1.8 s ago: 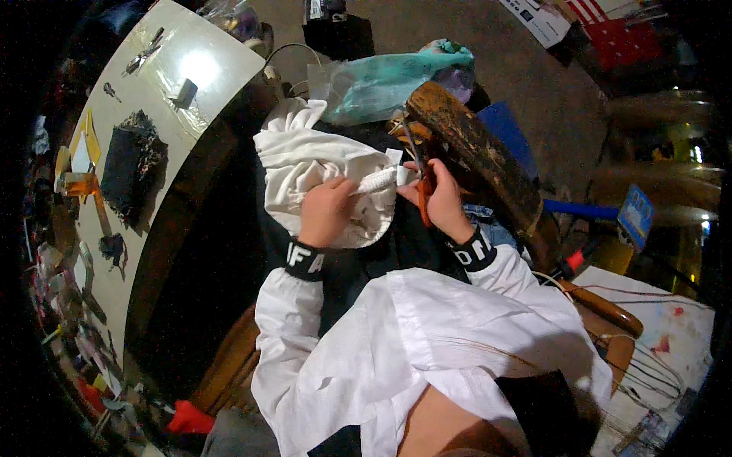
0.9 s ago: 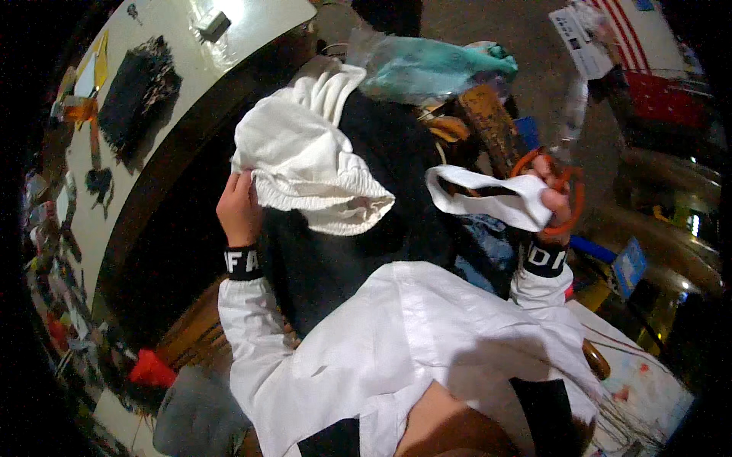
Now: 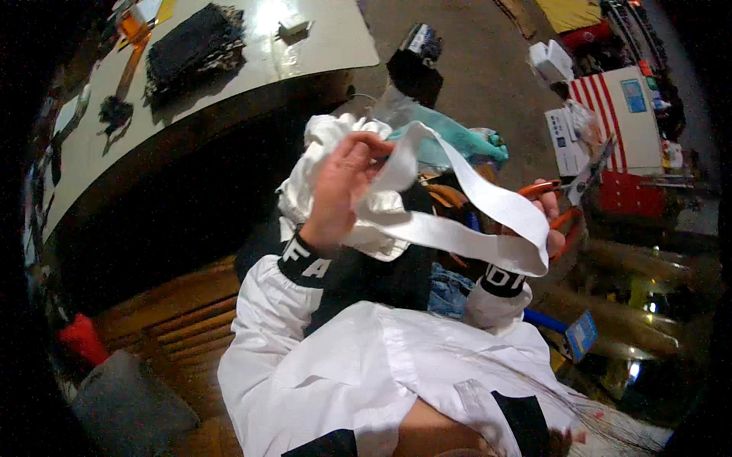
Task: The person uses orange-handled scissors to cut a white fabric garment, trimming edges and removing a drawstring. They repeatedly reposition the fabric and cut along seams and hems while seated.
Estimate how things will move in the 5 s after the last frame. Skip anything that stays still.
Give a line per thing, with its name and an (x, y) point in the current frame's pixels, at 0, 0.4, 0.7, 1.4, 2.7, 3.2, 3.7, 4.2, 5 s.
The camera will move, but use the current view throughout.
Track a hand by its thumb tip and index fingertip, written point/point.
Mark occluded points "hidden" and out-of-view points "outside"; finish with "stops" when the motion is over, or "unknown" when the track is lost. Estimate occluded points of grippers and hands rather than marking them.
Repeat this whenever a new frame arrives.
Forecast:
orange-handled scissors: (568, 192) (522, 196) (390, 226) (379, 227) (379, 227) (379, 227) (379, 227) (379, 227) (368, 219)
white elastic band loop: (463, 206) (420, 208) (327, 238) (334, 115) (321, 221) (316, 211) (282, 246) (260, 238) (114, 83)
left hand: (361, 145)/(381, 138) (363, 186)/(376, 176) (335, 214)/(347, 191) (182, 100)/(180, 76) (261, 243)/(257, 217) (271, 256)/(271, 242) (286, 254)/(283, 232) (275, 261)/(273, 236) (125, 101)/(119, 102)
right hand: (553, 244)/(550, 218) (508, 219)/(499, 200) (392, 242)/(399, 219) (456, 141)/(448, 112) (399, 152)/(382, 134) (396, 150)/(387, 128) (327, 270)/(301, 229) (308, 267)/(298, 228) (368, 232)/(377, 202)

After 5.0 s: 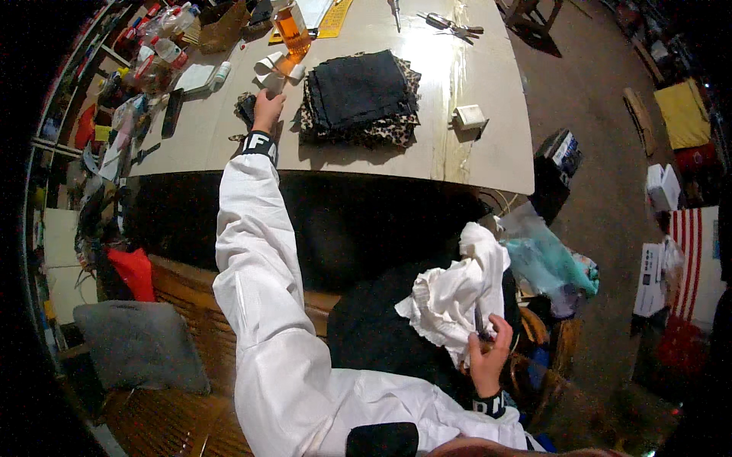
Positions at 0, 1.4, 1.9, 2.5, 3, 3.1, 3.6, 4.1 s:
orange-handled scissors: (482, 331) (506, 348) (596, 346) (517, 335) (532, 343) (534, 343) (518, 342) (517, 341)
white fabric garment: (460, 291) (477, 320) (497, 336) (475, 313) (492, 328) (499, 333) (492, 319) (483, 319)
white elastic band loop: (276, 71) (260, 68) stops
left hand: (284, 96)/(276, 92) (417, 373)/(419, 367) (428, 297)/(445, 278) (438, 290)/(451, 276) (439, 343)/(440, 334) (419, 368)/(420, 361) (432, 329)/(437, 321) (401, 323)/(404, 312)
right hand: (474, 339)/(493, 319) (482, 352)/(489, 350) (566, 345)/(569, 334) (486, 339)/(502, 335) (506, 336)/(519, 327) (512, 334)/(519, 325) (506, 328)/(505, 327) (501, 329)/(504, 332)

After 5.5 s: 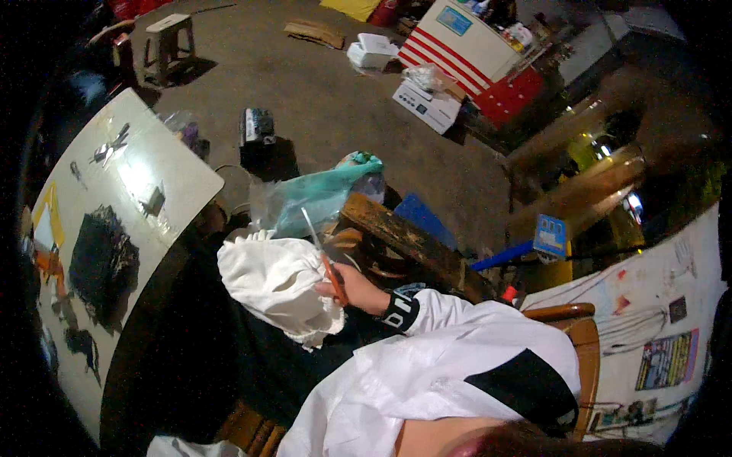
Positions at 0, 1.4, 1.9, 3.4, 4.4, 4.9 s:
orange-handled scissors: (328, 268) (337, 274) (363, 229) (340, 264) (327, 297) (321, 300)
white fabric garment: (280, 283) (281, 287) (292, 282) (290, 319) (275, 321) (274, 321)
small white box: (152, 200) (152, 200) (152, 200) (152, 200) (95, 330) (84, 360)
left hand: (197, 401)/(182, 393) (235, 433)/(212, 431) outside (272, 309)/(266, 292) (104, 325)/(87, 328) (148, 239)/(137, 227)
right hand: (315, 285)/(322, 281) (325, 290)/(319, 280) (352, 249)/(353, 238) (332, 274)/(334, 263) (332, 308)/(328, 297) (325, 309)/(330, 302)

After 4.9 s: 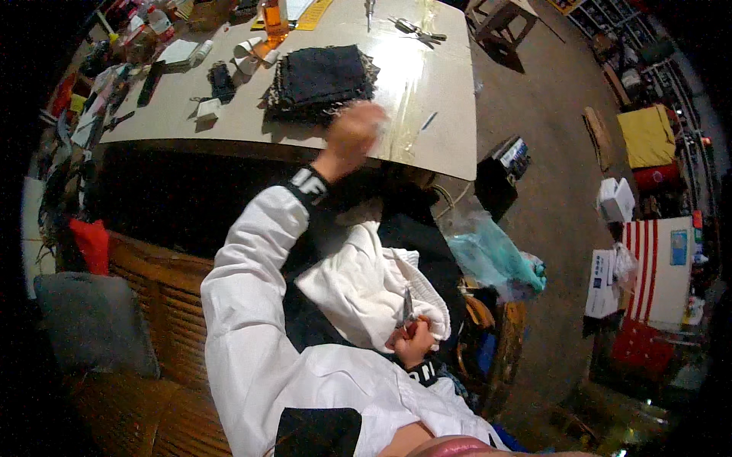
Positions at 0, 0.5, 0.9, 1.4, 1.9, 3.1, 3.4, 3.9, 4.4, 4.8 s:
orange-handled scissors: (407, 320) (408, 323) (412, 322) (415, 321) (417, 324) (409, 317) (417, 322) (463, 339) (430, 330) (418, 317)
white fabric garment: (366, 286) (374, 289) (379, 288) (389, 291) (373, 287) (359, 288) (352, 291) (419, 232) (401, 212) (402, 208)
thin pen-like tool: (428, 122) (428, 137) (424, 159) (428, 160) hidden hidden hidden hidden hidden hidden
left hand: (376, 133)/(380, 116) (424, 177)/(421, 147) (407, 170)/(412, 162) (414, 168)/(414, 166) (285, 144)/(283, 142) (310, 208)/(311, 208) (211, 179)/(218, 160) (432, 36)/(428, 14) (492, 369)/(512, 351) unknown
right hand: (402, 327)/(410, 329) (400, 331)/(410, 331) (401, 329)/(408, 323) (404, 329)/(412, 327) (409, 327)/(416, 321) (406, 327)/(413, 323) (405, 324)/(416, 327) (436, 337)/(445, 332) (424, 327)/(429, 330) (407, 320)/(418, 322)

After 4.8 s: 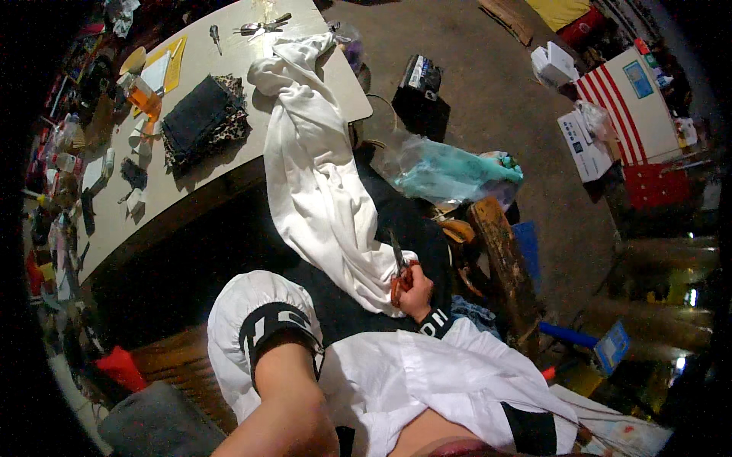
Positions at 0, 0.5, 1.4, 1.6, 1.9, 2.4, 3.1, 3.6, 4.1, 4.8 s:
orange-handled scissors: (400, 268) (397, 270) (417, 263) (486, 227) (567, 251) (466, 265) (442, 279) (456, 275) (469, 274) (461, 270)
white fabric garment: (320, 183) (309, 188) (327, 220) (333, 231) (368, 234) (362, 237) (340, 214) (351, 228) (353, 229) (363, 225)
right hand: (392, 277)/(404, 273) (389, 277)/(401, 276) (404, 270)/(410, 267) (469, 249)/(476, 233) (534, 259)/(552, 243) (445, 274)/(450, 272) (424, 286)/(431, 286) (437, 282)/(443, 282) (441, 289)/(449, 287) (435, 278)/(442, 279)

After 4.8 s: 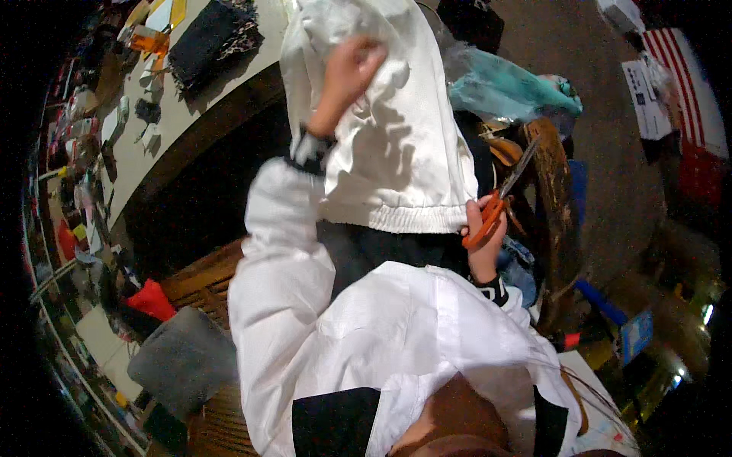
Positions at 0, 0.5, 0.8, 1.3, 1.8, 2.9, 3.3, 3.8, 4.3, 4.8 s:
orange-handled scissors: (500, 200) (489, 206) (474, 259) (476, 244) (482, 242) (483, 235) (482, 244) (482, 236) stops
white fabric garment: (389, 131) (378, 141) (374, 140) (378, 130) (379, 136) (381, 142) stops
left hand: (385, 59)/(379, 44) (413, 191)/(419, 181) (415, 180)/(418, 173) (441, 205)/(443, 189) (444, 203)/(446, 188) (467, 217)/(482, 229) (464, 209)/(477, 217) (469, 204)/(479, 219) (472, 218)/(477, 243) (466, 218)/(481, 234)
right hand: (469, 203)/(477, 207) (483, 218)/(466, 217) (465, 282)/(456, 269) (495, 270)/(446, 267) (512, 262)/(455, 265) (513, 244)/(459, 253) (484, 249)/(468, 270) (498, 249)/(461, 248) (501, 233)/(467, 251) (500, 236)/(469, 255)

